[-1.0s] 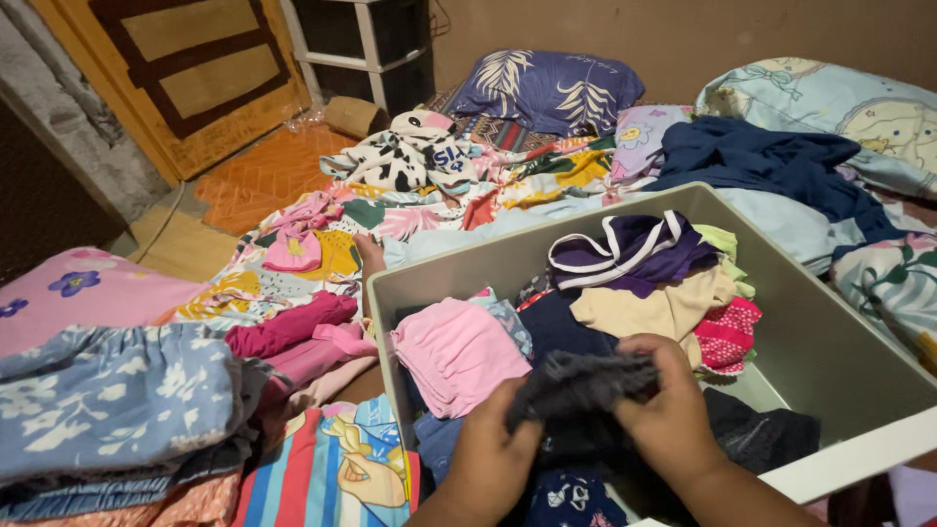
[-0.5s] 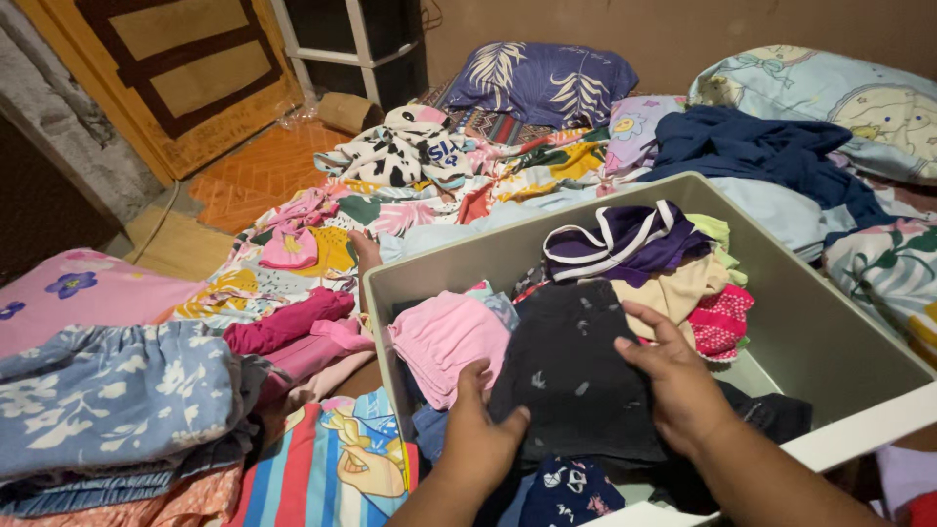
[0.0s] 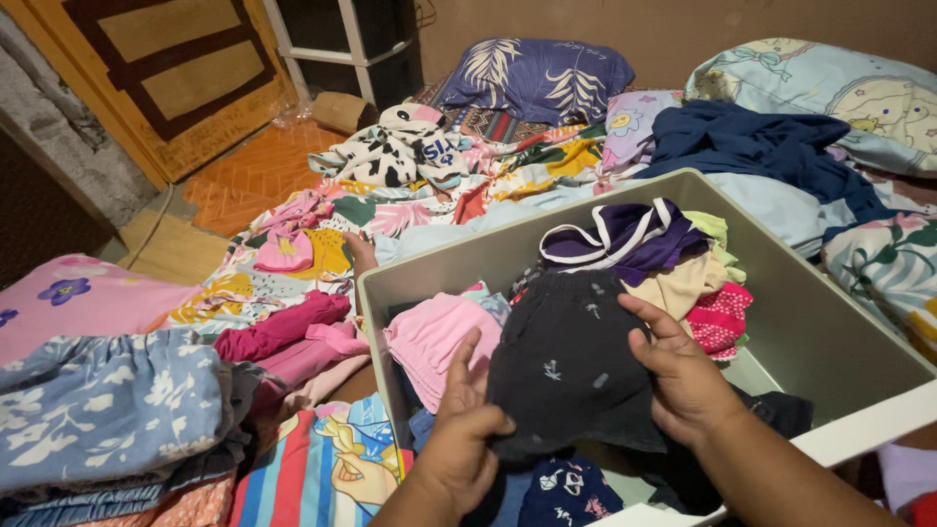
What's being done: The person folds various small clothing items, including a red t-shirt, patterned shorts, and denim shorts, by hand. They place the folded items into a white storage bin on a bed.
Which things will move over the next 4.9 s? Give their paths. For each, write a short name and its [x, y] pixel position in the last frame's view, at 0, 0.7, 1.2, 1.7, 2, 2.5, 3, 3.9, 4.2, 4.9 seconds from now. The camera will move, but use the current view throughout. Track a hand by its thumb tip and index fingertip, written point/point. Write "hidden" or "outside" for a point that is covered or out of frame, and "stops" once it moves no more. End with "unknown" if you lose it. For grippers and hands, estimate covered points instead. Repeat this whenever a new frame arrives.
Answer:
black patterned shorts: [568, 366] [549, 397] [560, 384] [561, 383] [552, 373] [552, 379] [553, 393] [583, 404] [576, 396] [570, 393]
left hand: [507, 414]/[497, 335] [501, 381]/[498, 353] [537, 425]/[512, 333] [533, 428]/[529, 361] [521, 419]/[523, 363] [538, 414]/[499, 345] [512, 389]/[496, 386] [511, 426]/[510, 374] [516, 434]/[485, 331] [517, 432]/[488, 332]
right hand: [629, 335]/[618, 303] [591, 363]/[578, 346] [603, 347]/[592, 329] [603, 350]/[590, 326] [596, 355]/[586, 327] [608, 373]/[618, 332] [600, 349]/[585, 336] [636, 348]/[622, 337] [626, 378]/[613, 346] [611, 375]/[608, 357]

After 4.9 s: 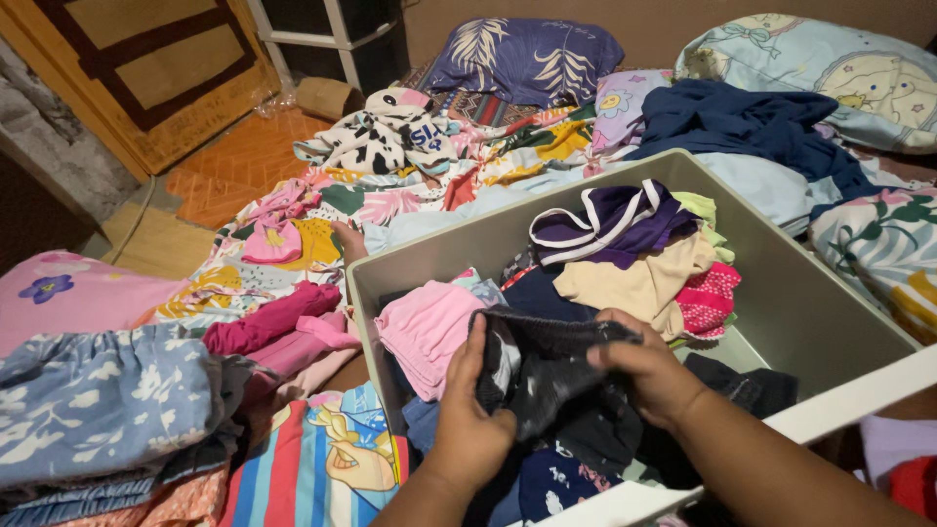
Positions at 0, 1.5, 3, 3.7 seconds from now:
black patterned shorts: [559, 375] [569, 373] [561, 273] [615, 273]
left hand: [506, 415]/[475, 315] [531, 389]/[527, 391] [407, 180]/[410, 182] [591, 229]/[610, 205]
right hand: [600, 356]/[597, 338] [604, 345]/[603, 303] [719, 138]/[699, 156] [582, 256]/[579, 213]

